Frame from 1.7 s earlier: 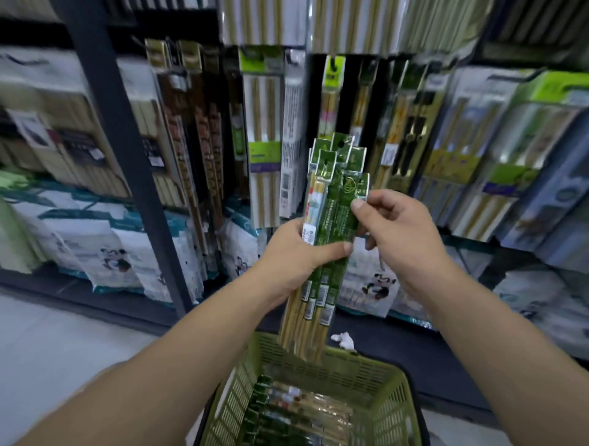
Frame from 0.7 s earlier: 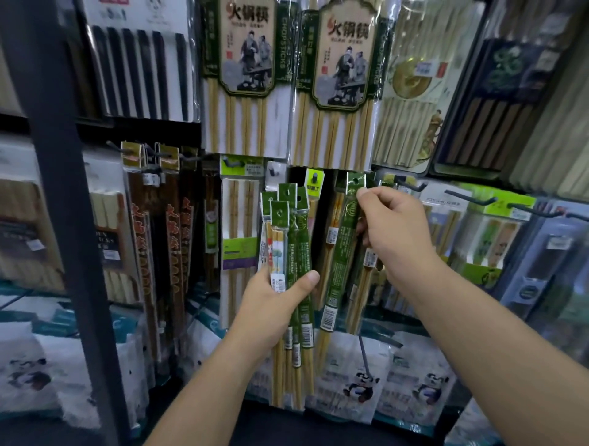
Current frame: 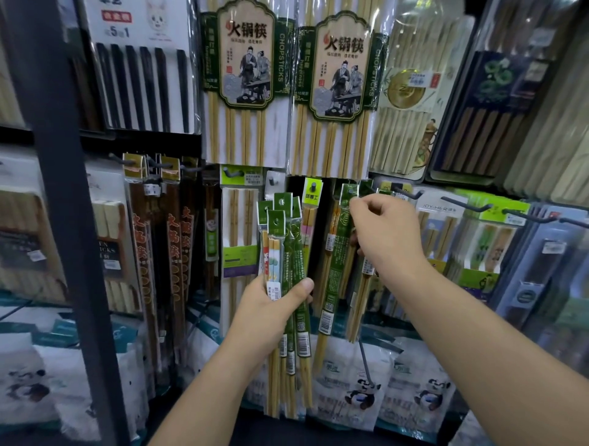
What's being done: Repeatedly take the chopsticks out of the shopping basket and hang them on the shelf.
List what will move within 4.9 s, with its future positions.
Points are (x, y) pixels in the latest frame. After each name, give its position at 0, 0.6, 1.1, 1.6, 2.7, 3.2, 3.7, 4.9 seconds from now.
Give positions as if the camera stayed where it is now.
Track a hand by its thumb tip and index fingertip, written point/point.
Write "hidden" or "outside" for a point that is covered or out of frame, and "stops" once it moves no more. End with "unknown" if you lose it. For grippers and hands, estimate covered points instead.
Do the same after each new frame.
bunch of green-topped chopstick packs: (286, 305) (290, 304) (292, 308) (283, 308) (284, 312) (275, 318) (283, 328) (275, 325)
green chopstick pack: (334, 278) (332, 263) hidden hidden hidden hidden hidden hidden
green chopstick pack: hidden (307, 302) (316, 308) (333, 286) (338, 269) hidden hidden hidden
green chopstick pack: hidden hidden hidden hidden (315, 311) (327, 286) (333, 276) hidden
blue-patterned chopstick pack: hidden hidden hidden hidden hidden hidden (287, 315) (331, 288)
left hand: (310, 280)/(301, 281) (325, 285)/(300, 266) (331, 297)/(315, 284) (318, 282)/(302, 291) (312, 282)/(307, 288) (299, 278)/(291, 297) (308, 286)/(319, 295) (297, 280)/(298, 310)
right hand: (358, 202)/(359, 224) (342, 213)/(338, 230) (330, 219)/(320, 228) (358, 195)/(360, 229) (330, 220)/(326, 229) (362, 200)/(352, 215) (318, 233)/(318, 248) (358, 198)/(347, 216)

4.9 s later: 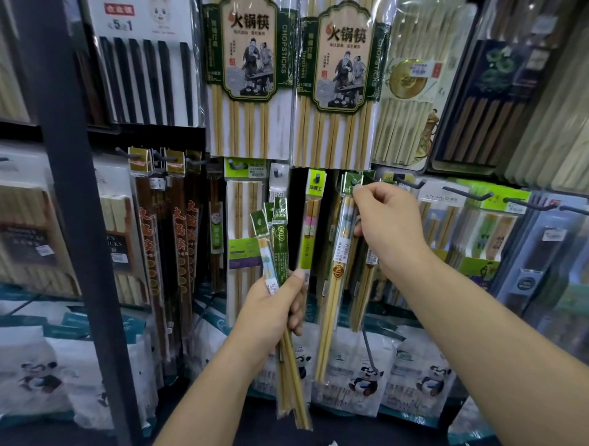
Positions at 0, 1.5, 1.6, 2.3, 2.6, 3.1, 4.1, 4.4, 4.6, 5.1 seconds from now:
bunch of green-topped chopstick packs: (282, 313) (292, 316) (293, 318) (283, 311) (286, 312) (288, 313) (285, 316) (282, 314) (283, 314) (288, 313)
blue-patterned chopstick pack: (337, 276) (337, 260) (337, 260) hidden hidden hidden hidden hidden hidden hidden
green chopstick pack: (283, 299) (303, 304) (305, 305) (338, 278) (337, 276) (331, 267) hidden hidden hidden hidden
red-labelled chopstick pack: hidden (292, 306) (294, 308) (285, 306) (289, 305) (293, 307) (335, 274) (339, 279) (338, 278) (330, 262)
left hand: (302, 269)/(305, 298) (313, 267)/(316, 284) (314, 270)/(319, 282) (295, 266)/(308, 277) (302, 266)/(314, 274) (302, 272)/(315, 268) (291, 267)/(307, 268) (291, 266)/(305, 266) (293, 266)/(308, 267) (304, 270)/(320, 285)
right hand: (361, 188)/(351, 207) (327, 222)/(325, 234) (324, 222)/(323, 236) (360, 192)/(360, 214) (361, 197)/(365, 218) (337, 209)/(334, 232) (360, 189)/(347, 202) (356, 189)/(346, 206) (358, 191)/(349, 208) (346, 205)/(347, 234)

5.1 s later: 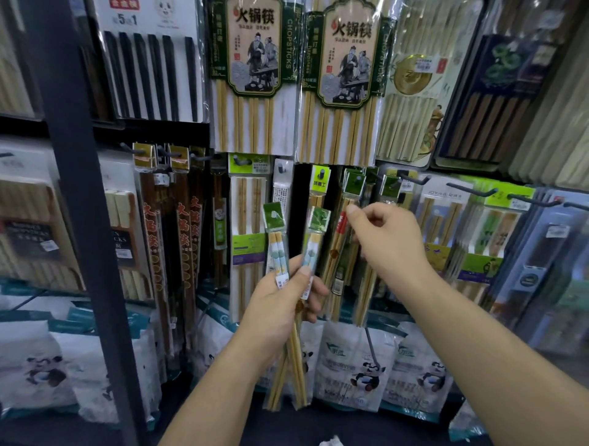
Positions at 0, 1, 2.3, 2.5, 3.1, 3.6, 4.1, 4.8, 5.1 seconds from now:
blue-patterned chopstick pack: (298, 305) (337, 265) hidden hidden hidden hidden hidden hidden hidden
green and blue chopstick pack: (287, 305) (288, 310) (349, 273) (347, 272) (338, 248) (341, 247) (339, 242) (333, 274) hidden
left hand: (309, 265)/(324, 280) (307, 264)/(318, 280) (343, 266)/(345, 262) (341, 269)/(343, 263) (360, 207)/(339, 209) (351, 192)/(341, 196) (343, 222)/(328, 222) (213, 439)/outside outside
right hand: (350, 201)/(351, 230) (368, 181)/(370, 207) (367, 182)/(365, 208) (364, 182)/(360, 206) (364, 236)/(357, 217) (353, 225)/(348, 209) (349, 241)/(342, 226) outside outside

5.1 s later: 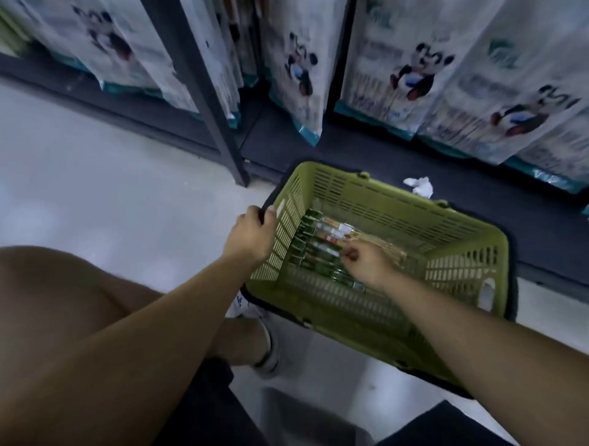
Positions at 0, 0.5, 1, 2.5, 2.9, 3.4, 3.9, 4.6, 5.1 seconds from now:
green shopping basket: (377, 271) (373, 256) (373, 258) (382, 267) stops
bunch of green-topped chopstick packs: hidden (344, 262) (348, 261) (319, 216) (301, 224) (270, 216) (268, 217) (350, 194) (527, 16)
small bunch of chopstick packs: hidden hidden hidden hidden (340, 287) (338, 278) (337, 278) (390, 177) outside
left hand: (272, 205)/(266, 220) (274, 207)/(264, 225) (273, 209)/(263, 224) (319, 209)/(311, 214) (317, 214)/(317, 214) (284, 205)/(282, 218) (282, 202)/(278, 209) (370, 152)/(385, 170) outside
right hand: (343, 262)/(342, 261) (339, 280)/(347, 258) (339, 278)/(349, 251) (313, 235)/(327, 241) (297, 244)/(301, 240) (334, 286)/(344, 262) (343, 289)/(344, 282) (375, 187)/(400, 208) outside

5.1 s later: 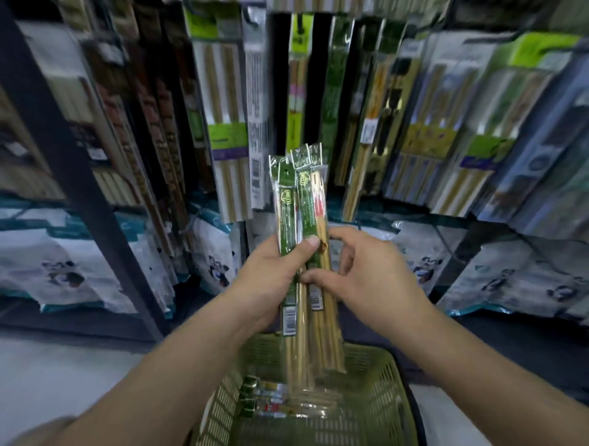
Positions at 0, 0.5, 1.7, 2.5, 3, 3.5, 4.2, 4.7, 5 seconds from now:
bunch of green-topped chopstick packs: (293, 271) (309, 203) (271, 187) (277, 186) (274, 188) (263, 190) (264, 189) (267, 193) (261, 195)
red-labelled chopstick pack: hidden (339, 187) (338, 159) (330, 138) (329, 125) hidden hidden hidden hidden
green chopstick pack: hidden hidden (284, 174) (292, 178) (304, 179) (331, 168) (319, 140) (319, 122) hidden
green chopstick pack: hidden hidden hidden hidden hidden hidden hidden (290, 175) (319, 147)
left hand: (312, 240)/(313, 235) (329, 171)/(326, 155) (288, 147)/(270, 141) (295, 155)/(283, 147) (300, 149)/(287, 134) (276, 155)/(276, 161) (277, 155)/(276, 153) (296, 161)/(286, 141) (284, 159)/(281, 152)
right hand: (299, 274)/(310, 238) (342, 124)/(344, 123) (348, 55)/(339, 90) (340, 88)/(348, 113) (310, 90)/(315, 101) (350, 50)/(351, 97) (341, 64)/(338, 92) (305, 72)/(303, 93) (353, 38)/(332, 53)

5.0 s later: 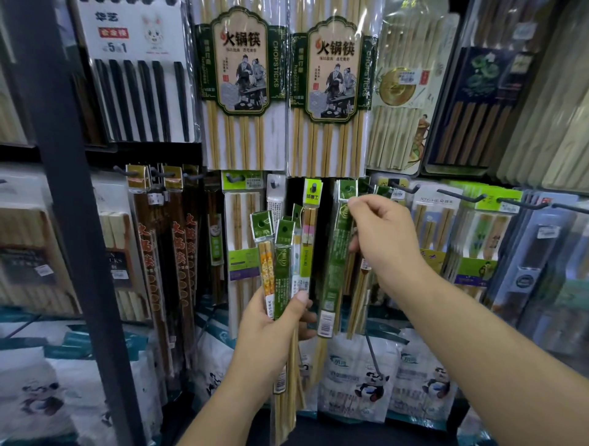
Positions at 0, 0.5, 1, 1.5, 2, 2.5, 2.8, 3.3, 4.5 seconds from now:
bunch of green-topped chopstick packs: (282, 326) (282, 328) (283, 327) (294, 330) (301, 335) (313, 333) (313, 333) (315, 334) (308, 333)
green chopstick pack: (333, 280) (341, 286) (332, 267) (341, 257) stops
blue-patterned chopstick pack: hidden (295, 314) (295, 314) (315, 323) (378, 286) (382, 283) (381, 282) (370, 274) (367, 264)
left hand: (302, 291)/(299, 285) (302, 293)/(298, 289) (304, 294)/(301, 291) (324, 310)/(317, 300) (324, 305)/(321, 305) (335, 303)/(338, 305) (336, 302)/(340, 303) (341, 298)/(332, 299) (320, 292)/(324, 315)
right hand: (356, 199)/(340, 209) (360, 194)/(364, 224) (352, 202)/(356, 237) (327, 238)/(325, 251) (394, 201)/(386, 215) (395, 200)/(395, 226) (394, 200)/(389, 217) (385, 206)/(386, 222) (397, 194)/(390, 213)

